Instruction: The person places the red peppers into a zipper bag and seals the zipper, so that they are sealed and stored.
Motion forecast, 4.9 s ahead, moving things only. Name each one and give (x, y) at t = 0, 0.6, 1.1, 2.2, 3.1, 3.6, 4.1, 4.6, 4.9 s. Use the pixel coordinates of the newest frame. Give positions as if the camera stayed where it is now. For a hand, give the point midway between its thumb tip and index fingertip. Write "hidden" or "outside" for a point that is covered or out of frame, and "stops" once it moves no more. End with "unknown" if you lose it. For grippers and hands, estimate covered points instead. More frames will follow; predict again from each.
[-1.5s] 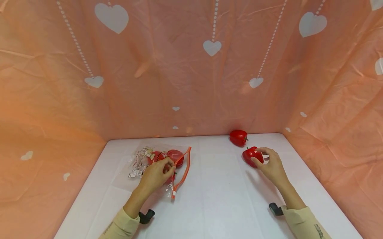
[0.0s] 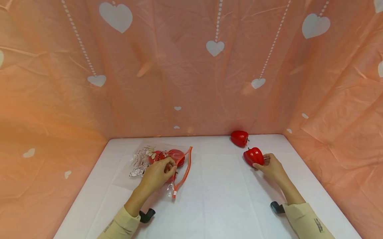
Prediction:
red bell pepper: (254, 157) (250, 158) (242, 157) (220, 162) (203, 170) (193, 173) (188, 172) (186, 173) (184, 173)
right hand: (257, 162) (253, 161) (245, 160) (223, 166) (205, 173) (195, 175) (190, 175) stops

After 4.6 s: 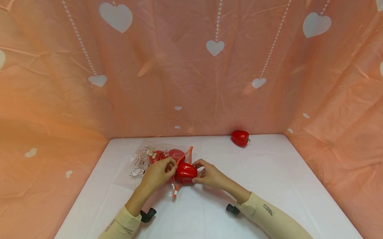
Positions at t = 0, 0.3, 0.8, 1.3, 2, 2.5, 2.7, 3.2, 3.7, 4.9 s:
red bell pepper: (186, 173) (185, 173) (183, 173) (180, 173) (176, 173) (174, 172) stops
right hand: (190, 174) (191, 174) (189, 173) (186, 173) (180, 173) (177, 172) (176, 172) (175, 173) (179, 173) (220, 158)

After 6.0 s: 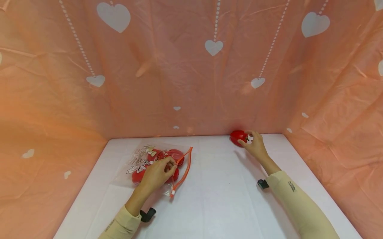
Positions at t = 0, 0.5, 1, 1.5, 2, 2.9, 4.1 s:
red bell pepper: (239, 138) (239, 138) (240, 138) (239, 138) (237, 139) (224, 145) (201, 164)
right hand: (240, 137) (243, 137) (243, 139) (243, 139) (240, 141) (228, 147) (207, 166)

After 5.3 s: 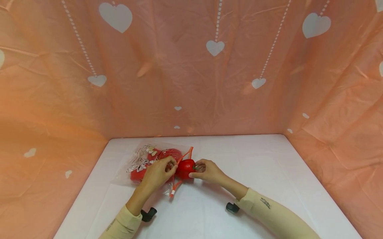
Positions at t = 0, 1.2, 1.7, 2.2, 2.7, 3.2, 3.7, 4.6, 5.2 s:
red bell pepper: (186, 169) (179, 168) (180, 168) (176, 169) (174, 169) (173, 168) stops
left hand: (175, 168) (175, 168) (175, 168) (175, 167) (174, 168) (175, 168) (175, 169) (170, 175) (162, 185)
right hand: (190, 171) (181, 169) (183, 170) (179, 170) (178, 170) (179, 171) (179, 170) (184, 178) (178, 192)

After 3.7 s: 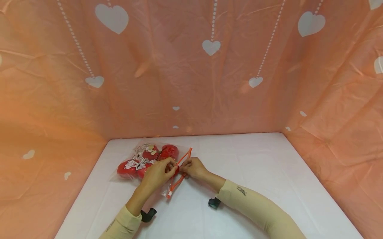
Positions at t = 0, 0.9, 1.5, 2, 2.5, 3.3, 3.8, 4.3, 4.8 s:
left hand: (174, 168) (168, 175) (160, 185) (157, 191) (155, 195) (160, 196) (162, 190) stops
right hand: (178, 170) (182, 177) (177, 191) (170, 198) (166, 198) (167, 191) stops

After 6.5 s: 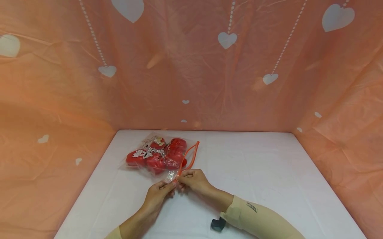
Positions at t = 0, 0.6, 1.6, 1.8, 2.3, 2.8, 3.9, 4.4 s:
right hand: (174, 180) (179, 172) (184, 162) (185, 161) (187, 159) (188, 158) (190, 152) (191, 149)

